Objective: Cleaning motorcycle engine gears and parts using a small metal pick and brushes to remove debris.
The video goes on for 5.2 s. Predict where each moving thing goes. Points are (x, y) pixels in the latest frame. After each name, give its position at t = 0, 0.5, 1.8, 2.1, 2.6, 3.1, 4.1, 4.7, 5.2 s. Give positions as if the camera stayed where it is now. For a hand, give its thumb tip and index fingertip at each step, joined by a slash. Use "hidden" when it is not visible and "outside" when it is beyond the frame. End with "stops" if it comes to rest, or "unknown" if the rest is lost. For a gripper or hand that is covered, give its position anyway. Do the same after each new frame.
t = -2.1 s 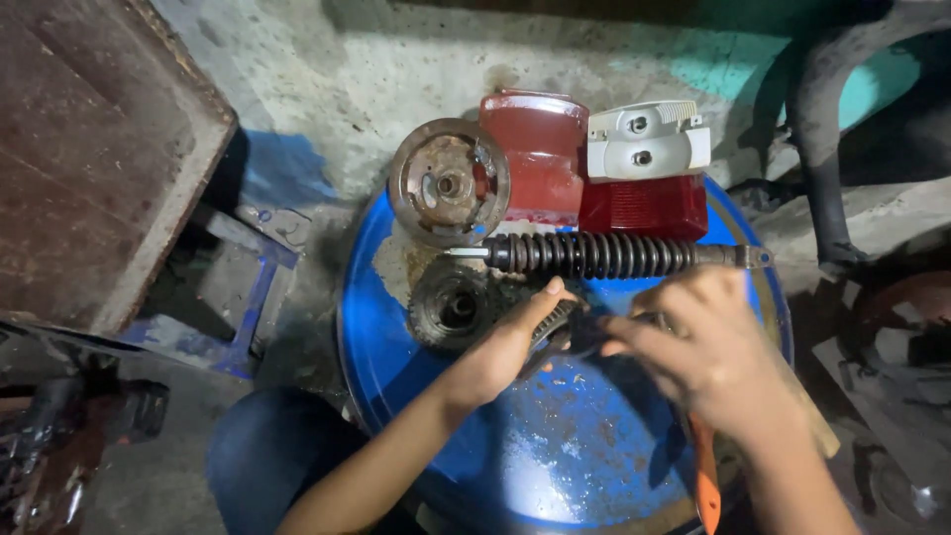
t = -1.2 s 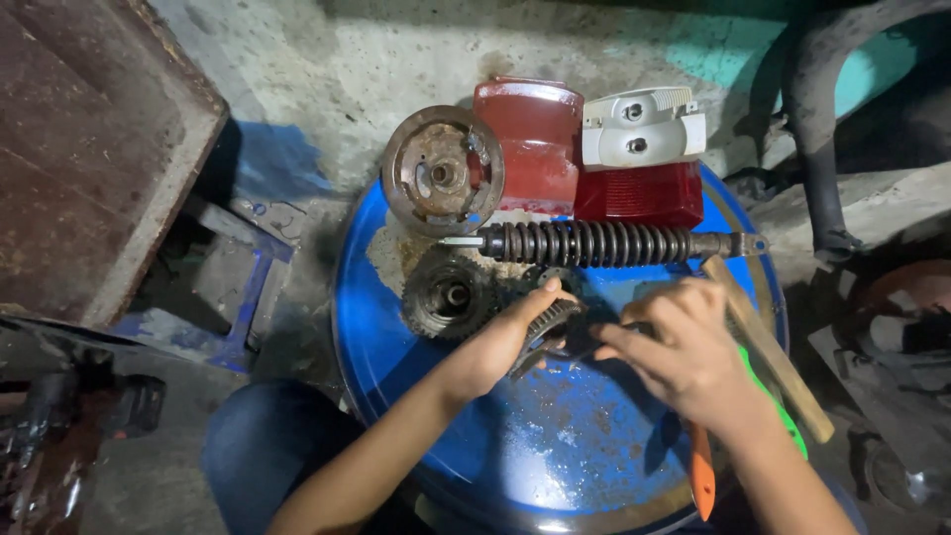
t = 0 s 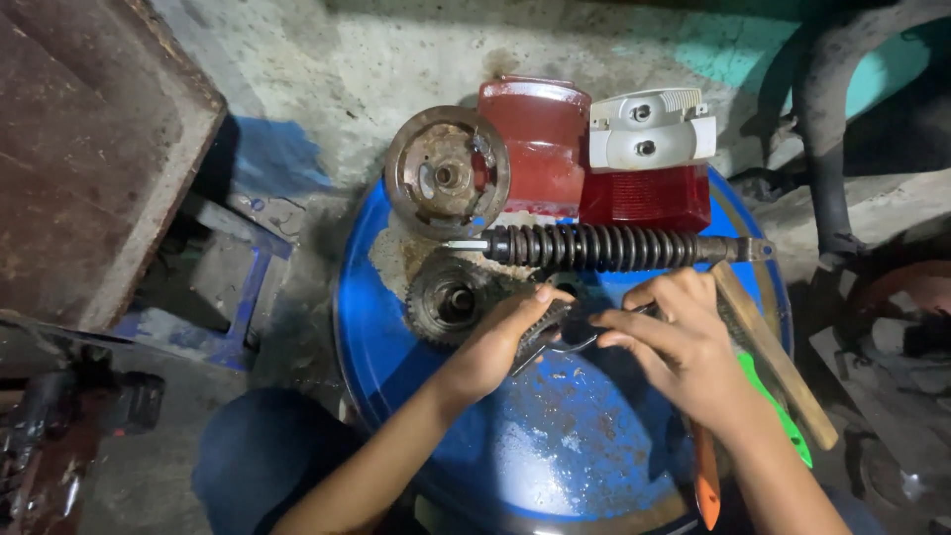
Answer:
toothed metal ring gear: (536, 334) (533, 332) (528, 336) (529, 333) (506, 330) (496, 315) (532, 335) (516, 308) (543, 331)
small black curved brush: (591, 339) (591, 329) (579, 333) (611, 304) (602, 310) (594, 323) (597, 317) (576, 355) (591, 328)
left hand: (555, 283)/(580, 301) (534, 301)/(569, 297) (525, 301)/(562, 299) (519, 301)/(563, 299) (481, 293)/(540, 277) (459, 271)/(519, 253) (514, 292)/(563, 282) (486, 264)/(534, 251) (511, 279)/(570, 277)
right hand: (598, 336)/(599, 322) (603, 325)/(602, 310) (585, 331)/(587, 313) (627, 304)/(619, 282) (614, 306)/(610, 306) (604, 325)/(615, 354) (606, 315)/(615, 327) (581, 350)/(594, 370) (599, 328)/(607, 337)

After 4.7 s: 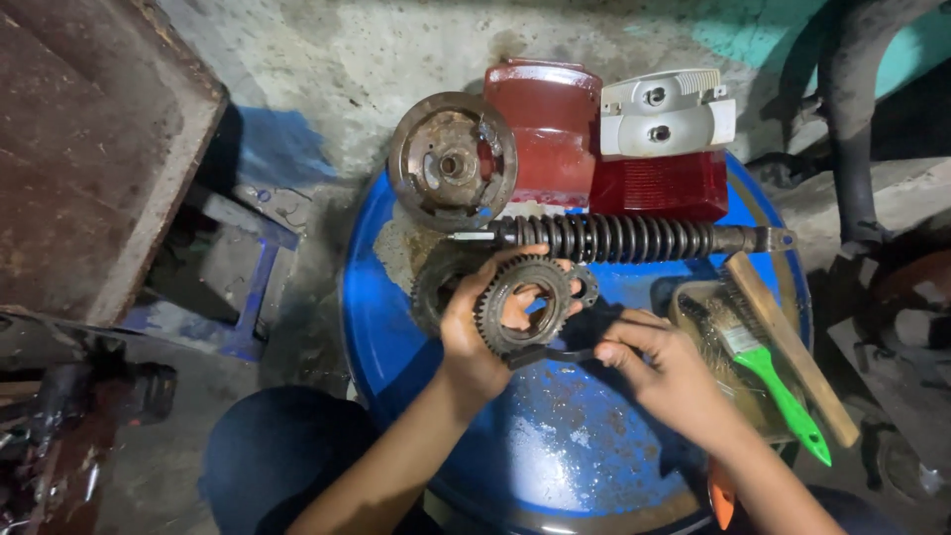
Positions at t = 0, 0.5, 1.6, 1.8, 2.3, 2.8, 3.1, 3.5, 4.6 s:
toothed metal ring gear: (523, 306) (551, 330) (559, 338) (554, 340) (527, 308) (558, 333) (556, 324) (518, 303) (524, 321)
small black curved brush: (585, 354) (601, 327) (605, 337) (636, 319) (605, 359) (610, 349) (637, 313) (620, 344) (631, 326)
left hand: (492, 262)/(541, 246) (517, 276)/(579, 274) (509, 284)/(584, 278) (511, 291)/(577, 282) (496, 264)/(546, 248) (505, 275)/(589, 283) (521, 276)/(582, 272) (475, 261)/(537, 249) (486, 284)/(546, 271)
right hand: (590, 349)/(604, 369) (609, 328)/(617, 336) (611, 338)/(616, 347) (649, 314)/(651, 331) (614, 353)/(626, 376) (626, 351)/(631, 354) (652, 309)/(661, 339) (635, 343)/(639, 365) (650, 326)/(661, 337)

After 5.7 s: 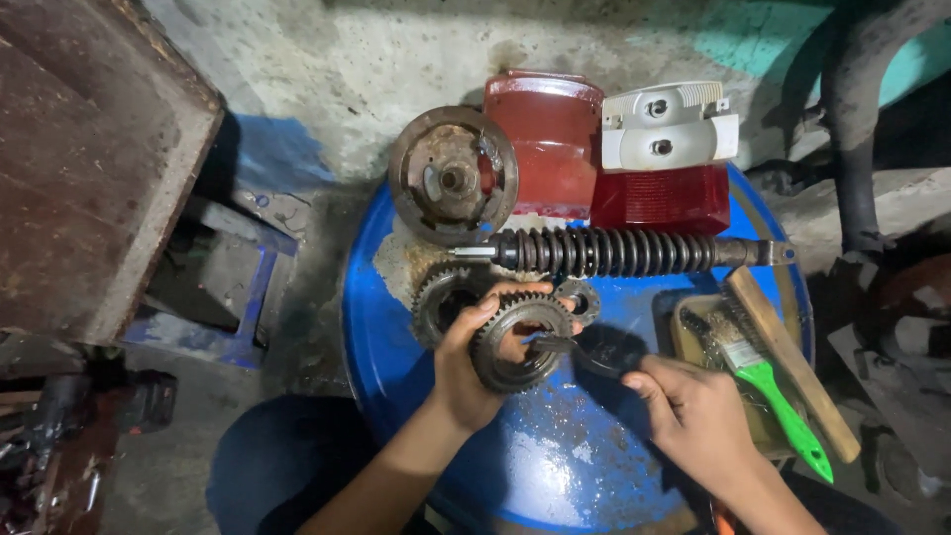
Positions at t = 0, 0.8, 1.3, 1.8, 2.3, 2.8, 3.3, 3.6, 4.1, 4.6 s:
small black curved brush: (612, 373) (622, 381) (625, 374) (629, 376) (616, 396) (614, 393) (622, 372) (614, 376) (589, 402) (599, 394)
left hand: (488, 301)/(544, 290) (503, 322)/(549, 306) (506, 324)/(554, 318) (498, 319)/(554, 311) (500, 321)/(555, 312) (495, 320)/(550, 309) (493, 315)/(549, 303) (487, 318)/(539, 300) (499, 326)/(550, 307) (503, 331)/(550, 306)
right hand: (629, 376)/(662, 407) (640, 386)/(668, 399) (648, 381)/(684, 402) (648, 384)/(687, 407) (631, 401)/(659, 418) (630, 399)/(662, 432) (641, 386)/(632, 377) (631, 391)/(625, 400) (606, 408)/(638, 444) (613, 409)/(618, 436)

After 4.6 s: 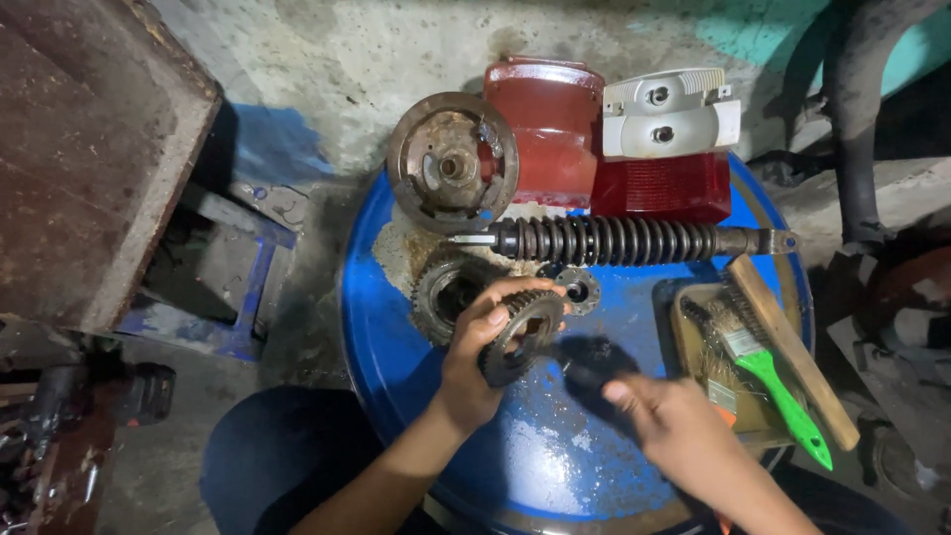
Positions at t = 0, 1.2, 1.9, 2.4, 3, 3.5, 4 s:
toothed metal ring gear: (522, 336) (540, 338) (542, 332) (538, 334) (535, 335) (521, 337) (527, 338)
small black curved brush: (597, 380) (583, 398) (607, 376) (599, 382) (606, 374) (616, 373) (629, 361)
left hand: (500, 312)/(549, 289) (555, 345)/(572, 307) (547, 344)/(563, 306) (540, 345)/(556, 309) (541, 340)/(559, 306) (491, 298)/(541, 278) (495, 297)/(551, 287)
right hand: (611, 395)/(616, 422) (587, 414)/(608, 434) (617, 395)/(620, 396) (612, 401)/(608, 421) (617, 389)/(627, 416) (627, 385)/(633, 422) (642, 368)/(643, 372)

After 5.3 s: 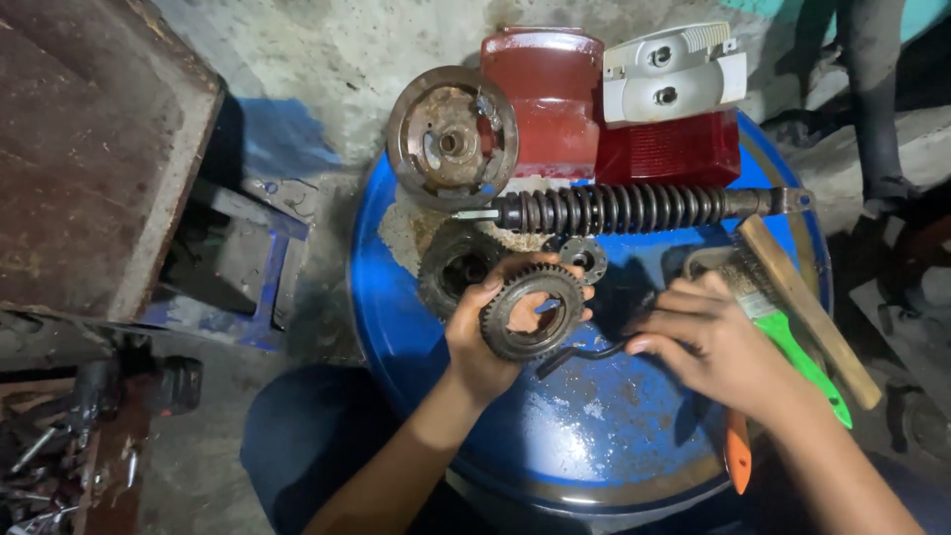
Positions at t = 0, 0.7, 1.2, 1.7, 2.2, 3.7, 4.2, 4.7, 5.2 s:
toothed metal ring gear: (532, 311) (545, 322) (574, 316) (538, 298) (552, 292) (572, 326) (574, 293) (555, 303) (563, 317)
small black curved brush: (612, 349) (612, 365) (655, 355) (604, 350) (602, 350) (676, 322) (674, 300) (666, 294) (681, 290)
left hand: (492, 284)/(551, 265) (512, 296)/(566, 274) (532, 284)/(594, 262) (476, 265)/(544, 241) (499, 261)/(563, 237) (538, 291)/(597, 279) (544, 249)/(605, 247) (528, 257)/(589, 262) (535, 264)/(600, 280)
right hand: (632, 355)/(628, 352) (627, 365)/(630, 359) (676, 356)/(673, 353) (615, 350)/(623, 368) (612, 353)/(619, 375) (694, 325)/(708, 309) (689, 302)/(691, 274) (676, 309)/(695, 284) (705, 293)/(712, 272)

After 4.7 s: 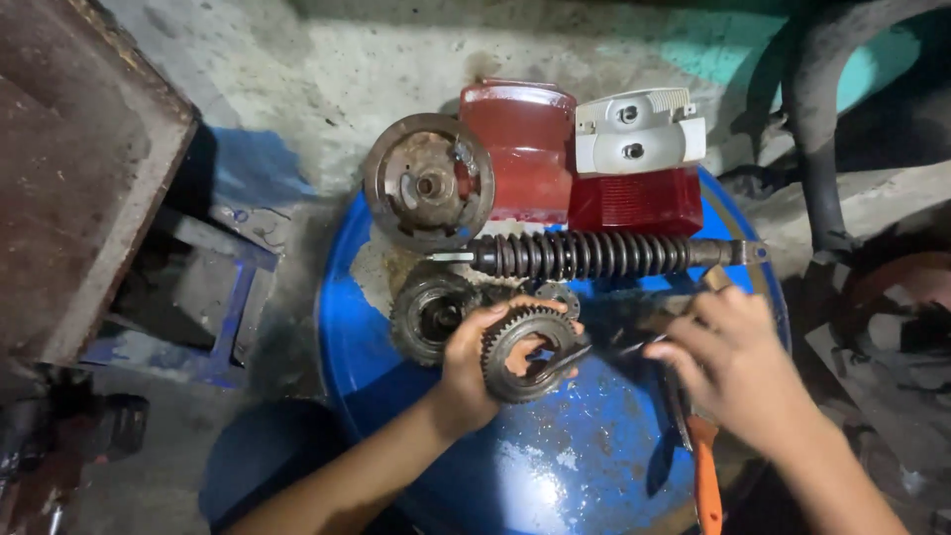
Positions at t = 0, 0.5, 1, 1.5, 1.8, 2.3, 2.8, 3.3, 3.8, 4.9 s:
toothed metal ring gear: (529, 354) (536, 368) (523, 349) (534, 356) (536, 360) (543, 365) (533, 359) (512, 349) (537, 373) (510, 351)
small black curved brush: (637, 345) (652, 341) (611, 337) (615, 348) (614, 352) (590, 378) (621, 359) (606, 368) (603, 375) (587, 406)
left hand: (503, 307)/(563, 313) (510, 314)/(574, 331) (498, 303)/(551, 307) (518, 318)/(569, 314) (517, 330)/(570, 321) (533, 343)/(581, 336) (517, 337)/(566, 328) (495, 320)/(540, 306) (526, 336)/(577, 344) (484, 305)/(534, 307)
right hand: (648, 360)/(665, 335) (675, 346)/(680, 324) (623, 342)/(628, 339) (631, 352)/(637, 356) (627, 358)/(630, 354) (602, 381)/(614, 385) (636, 365)/(639, 363) (621, 374)/(631, 381) (618, 375)/(638, 382) (605, 411)/(623, 415)

